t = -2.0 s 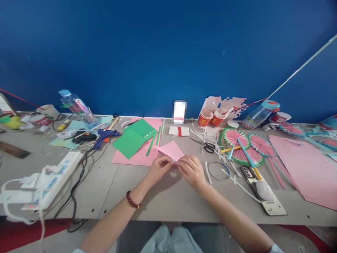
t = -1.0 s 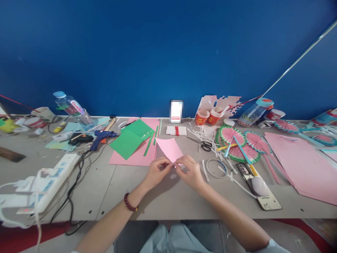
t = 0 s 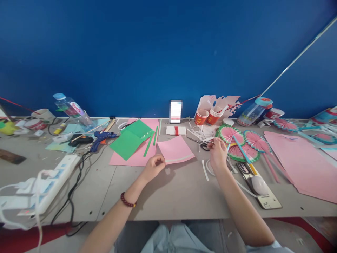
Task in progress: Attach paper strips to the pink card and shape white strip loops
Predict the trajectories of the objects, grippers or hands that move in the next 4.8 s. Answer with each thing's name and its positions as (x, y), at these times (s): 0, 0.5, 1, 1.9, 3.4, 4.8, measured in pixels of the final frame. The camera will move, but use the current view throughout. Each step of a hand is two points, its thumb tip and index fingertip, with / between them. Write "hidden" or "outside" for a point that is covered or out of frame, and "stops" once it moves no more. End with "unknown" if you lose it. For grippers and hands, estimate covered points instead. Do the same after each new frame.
thin roll of white double-sided tape: (212, 169) (212, 169) (212, 169) (212, 169) (219, 163) (181, 158)
white tape backing strip: (206, 141) (201, 139) (200, 146) hidden hidden hidden
left hand: (165, 164)/(163, 166) (155, 158)/(156, 158) (156, 156)/(156, 157) (161, 163)/(167, 160) (163, 162)/(170, 159) (168, 165)/(171, 165)
right hand: (214, 137)/(214, 140) (204, 141)/(202, 140) (204, 145)/(200, 142) (192, 155)/(187, 157) (221, 168)/(221, 167) (179, 164)/(178, 161)

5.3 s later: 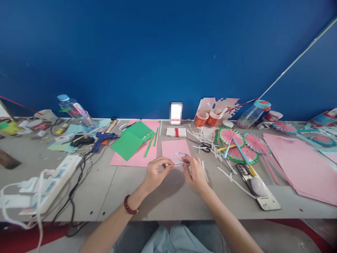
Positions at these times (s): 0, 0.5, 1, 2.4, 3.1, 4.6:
thin roll of white double-sided tape: (183, 158) (190, 175) (195, 177) (202, 176) (195, 179) (215, 171)
left hand: (171, 165)/(173, 167) (182, 207)/(190, 205) (185, 217)/(195, 209) (187, 198)/(191, 191) (185, 196)/(191, 192) (177, 173)/(187, 176)
right hand: (186, 166)/(181, 160) (195, 188)/(193, 179) (201, 188)/(203, 180) (199, 192)/(197, 185) (195, 195)/(192, 189) (189, 174)/(188, 175)

